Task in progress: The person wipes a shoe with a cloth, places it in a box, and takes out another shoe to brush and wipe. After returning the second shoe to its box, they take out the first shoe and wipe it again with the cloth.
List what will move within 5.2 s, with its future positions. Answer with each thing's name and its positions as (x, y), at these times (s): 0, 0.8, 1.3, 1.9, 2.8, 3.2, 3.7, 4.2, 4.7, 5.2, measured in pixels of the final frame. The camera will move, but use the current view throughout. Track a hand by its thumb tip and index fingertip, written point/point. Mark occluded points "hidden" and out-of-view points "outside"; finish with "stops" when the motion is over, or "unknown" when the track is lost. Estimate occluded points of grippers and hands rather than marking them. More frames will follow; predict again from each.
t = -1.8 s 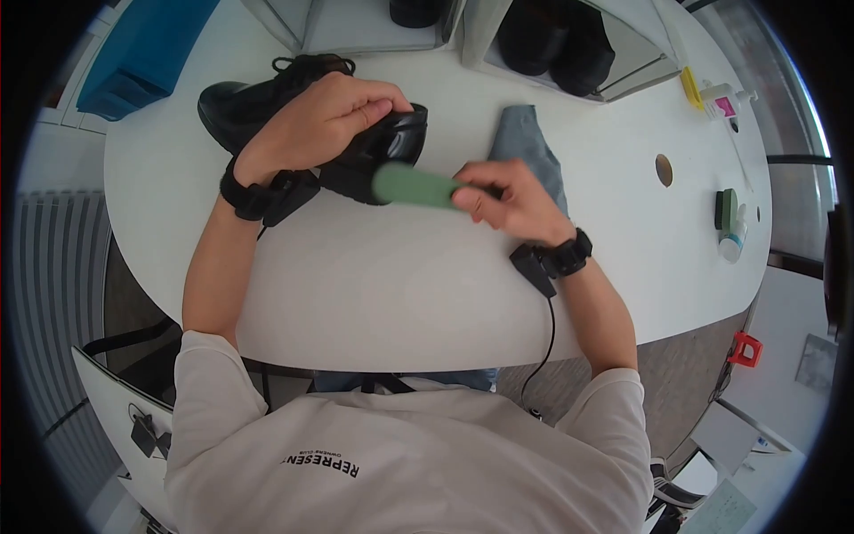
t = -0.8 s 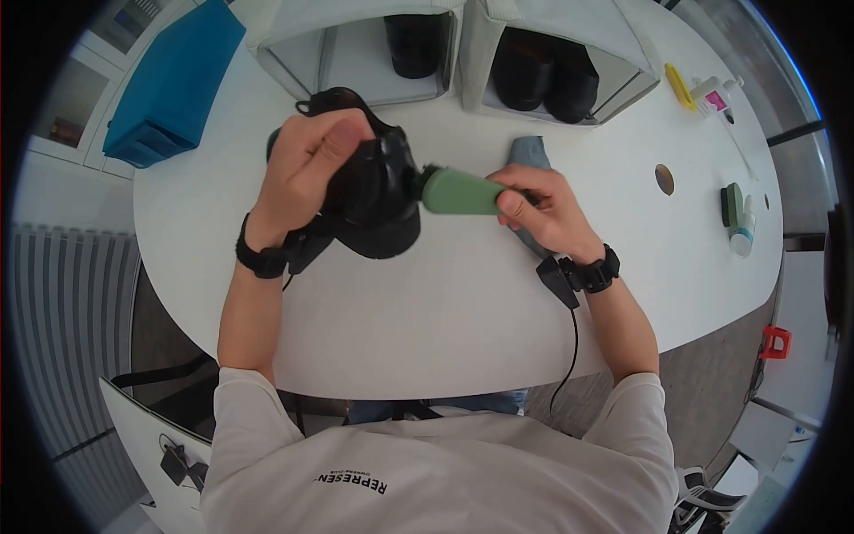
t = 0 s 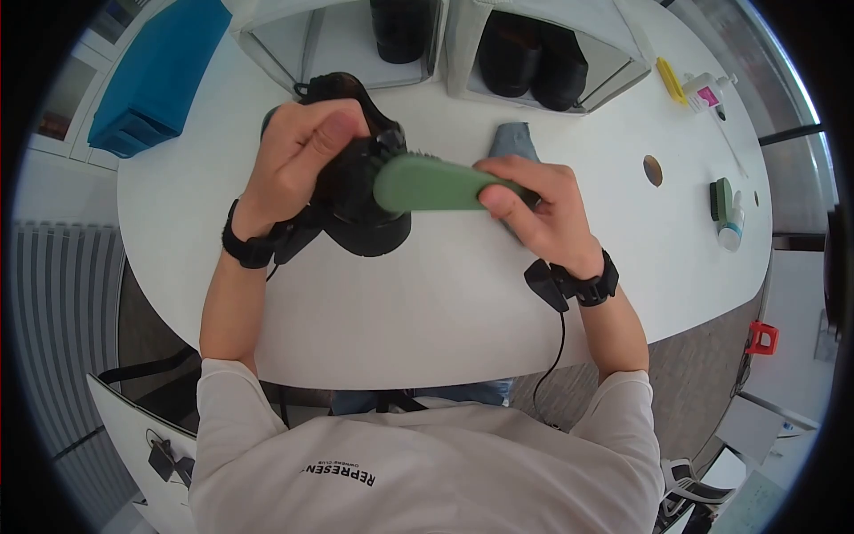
black leather lace-up shoe: (350, 167) (349, 163) (355, 184) (378, 205) (357, 191) (383, 215) (381, 213) (385, 239) (366, 187) (383, 162)
green long-handled shoe brush: (447, 186) (428, 244) (444, 243) (458, 207) (451, 273) (458, 162) (453, 173) (448, 208) (465, 179) (438, 210)
left hand: (356, 115)/(351, 147) (304, 98)/(316, 145) (277, 126)/(314, 164) (290, 172)/(327, 197) (208, 131)/(315, 154) (247, 156)/(357, 200) (247, 164)/(321, 206) (246, 193)/(314, 212) (253, 75)/(309, 154) (245, 109)/(354, 128)
right hand: (474, 207)/(473, 192) (464, 237)/(465, 215) (483, 235)/(478, 210) (500, 215)/(493, 211) (482, 250)/(474, 243) (495, 204)/(476, 218) (486, 206)/(479, 231) (494, 225)/(485, 231) (501, 189)/(485, 220) (475, 208)/(461, 231)

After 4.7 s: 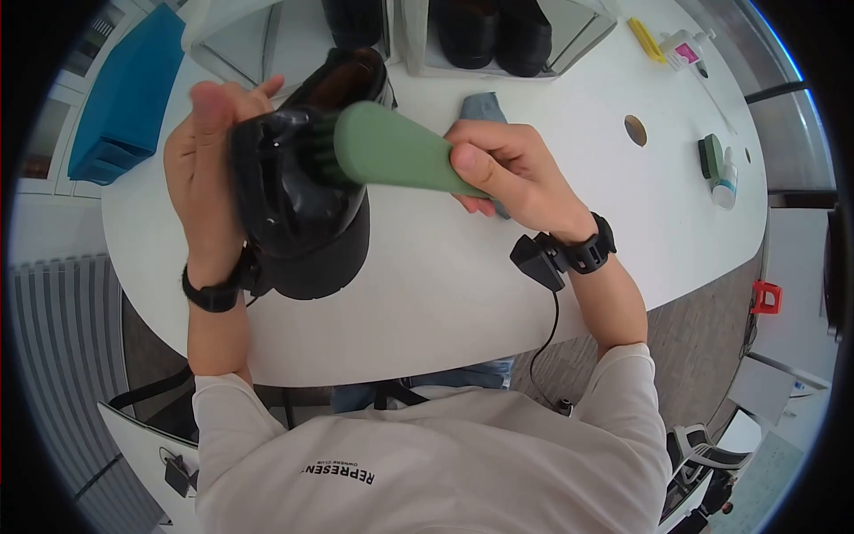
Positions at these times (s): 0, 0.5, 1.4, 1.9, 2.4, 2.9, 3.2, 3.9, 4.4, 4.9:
black leather lace-up shoe: (307, 176) (329, 150) (346, 142) (322, 150) (327, 156) (327, 152) (323, 151) (327, 178) (321, 172) (318, 152)
green long-handled shoe brush: (414, 154) (390, 190) (375, 210) (434, 29) (403, 6) (404, 25) (394, 7) (312, 257) (322, 249) (321, 177)
left hand: (180, 91)/(250, 153) (192, 122)/(293, 120) (228, 110)/(250, 165) (228, 150)/(284, 140) (238, 153)/(279, 152) (239, 154)/(277, 154) (244, 153)/(287, 151) (240, 169)/(262, 216) (246, 167)/(286, 178) (240, 170)/(289, 162)
right hand: (450, 158)/(444, 194) (426, 182)/(421, 209) (405, 204)/(412, 212) (456, 34)/(442, 39) (423, 15)/(419, 26) (421, 30)/(415, 36) (422, 21)/(425, 23) (321, 224)/(354, 202) (334, 231)/(367, 202) (341, 177)/(377, 168)

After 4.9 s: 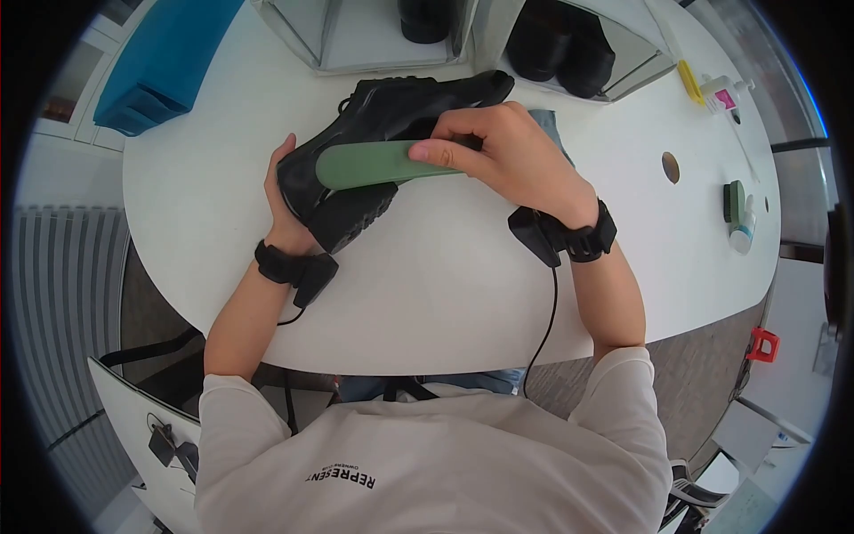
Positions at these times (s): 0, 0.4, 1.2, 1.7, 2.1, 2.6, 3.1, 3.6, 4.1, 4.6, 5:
black leather lace-up shoe: (376, 136) (375, 134) (376, 144) (369, 144) (377, 150) (377, 158) (387, 141) (389, 151) (386, 143) (385, 150) (380, 148)
green long-handled shoe brush: (391, 162) (396, 158) (418, 170) (425, 146) (417, 117) (419, 129) (376, 188) (458, 85) (409, 167) (440, 119) (469, 91)
left hand: (291, 139)/(345, 140) (268, 142)/(331, 135) (309, 172)/(303, 149) (314, 171)/(308, 149) (293, 155)/(314, 152) (292, 164)/(307, 150) (290, 160)/(319, 164) (287, 149)/(321, 162) (285, 152)/(328, 158) (290, 147)/(314, 161) (286, 151)/(312, 153)
right hand: (415, 166)/(445, 164) (418, 153)/(447, 153) (446, 161)/(474, 154) (449, 149)/(477, 140) (443, 130)/(476, 128) (465, 140)/(455, 106) (422, 208)/(398, 166) (486, 118)/(488, 81) (451, 183)/(439, 141) (475, 153)/(473, 114) (499, 132)/(513, 106)

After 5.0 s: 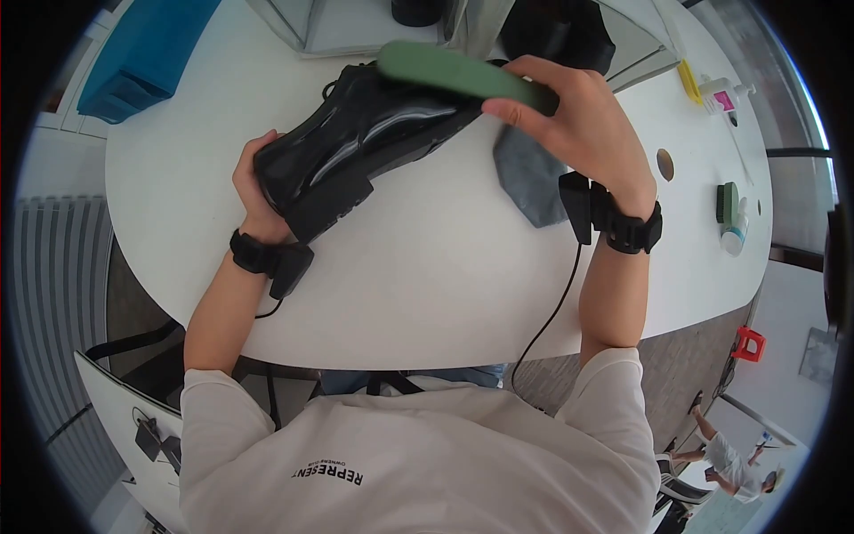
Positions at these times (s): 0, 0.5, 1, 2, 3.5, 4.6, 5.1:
green long-handled shoe brush: (462, 75) (450, 113) (497, 105) (543, 68) (463, 63) (452, 85) (435, 118)
left hand: (266, 137)/(293, 138) (271, 142)/(287, 132) (278, 148)/(294, 134) (305, 161)/(289, 130) (263, 138)/(289, 140) (247, 121)/(299, 117) (258, 127)/(283, 132)
right hand: (492, 120)/(508, 93) (489, 149)/(504, 121) (525, 137)/(536, 112) (568, 96)/(584, 98) (484, 108)/(510, 89) (482, 121)/(510, 99) (475, 140)/(460, 93)

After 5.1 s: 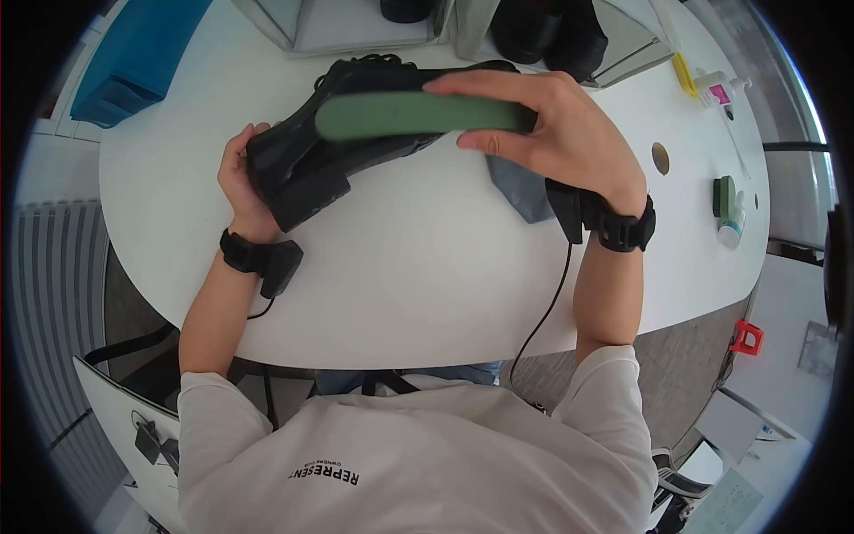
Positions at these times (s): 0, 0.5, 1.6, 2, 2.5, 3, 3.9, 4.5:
green long-handled shoe brush: (420, 113) (428, 134) (449, 108) (436, 84) (438, 76) (497, 84) (511, 72) (515, 78)
left hand: (246, 128)/(271, 132) (247, 126)/(265, 142) (249, 125)/(264, 149) (251, 124)/(265, 147) (250, 122)/(264, 145) (252, 122)/(265, 146) (249, 120)/(261, 150) (252, 127)/(261, 154)
right hand: (463, 135)/(446, 87) (474, 141)/(452, 95) (498, 124)/(485, 83) (482, 108)/(472, 67) (485, 101)/(476, 59) (539, 108)/(525, 67) (557, 97)/(543, 59) (551, 60)/(568, 71)

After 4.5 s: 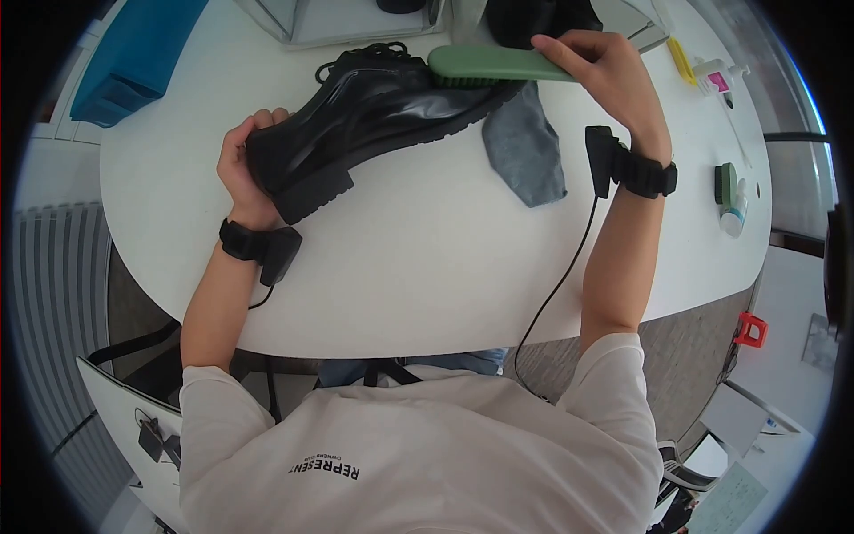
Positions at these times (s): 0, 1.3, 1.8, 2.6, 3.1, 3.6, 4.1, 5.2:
black leather lace-up shoe: (367, 117) (369, 120) (377, 125) (384, 135) (385, 136) (382, 136) (385, 141) (388, 155)
green long-handled shoe brush: (510, 63) (526, 79) (530, 77) (528, 104) (547, 101) (530, 112) (518, 83) (572, 121)
left hand: (251, 117)/(260, 143) (245, 121)/(263, 144) (248, 114)/(269, 132) (250, 101)/(270, 117) (249, 100)/(268, 117) (249, 102)/(268, 118) (250, 105)/(269, 122) (252, 116)/(266, 137)
right hand: (545, 44)/(562, 56) (559, 39)/(564, 40) (555, 42)/(556, 47) (546, 62)/(547, 60) (567, 62)/(562, 60) (550, 55)/(552, 48) (554, 48)/(552, 43) (575, 85)/(572, 75)

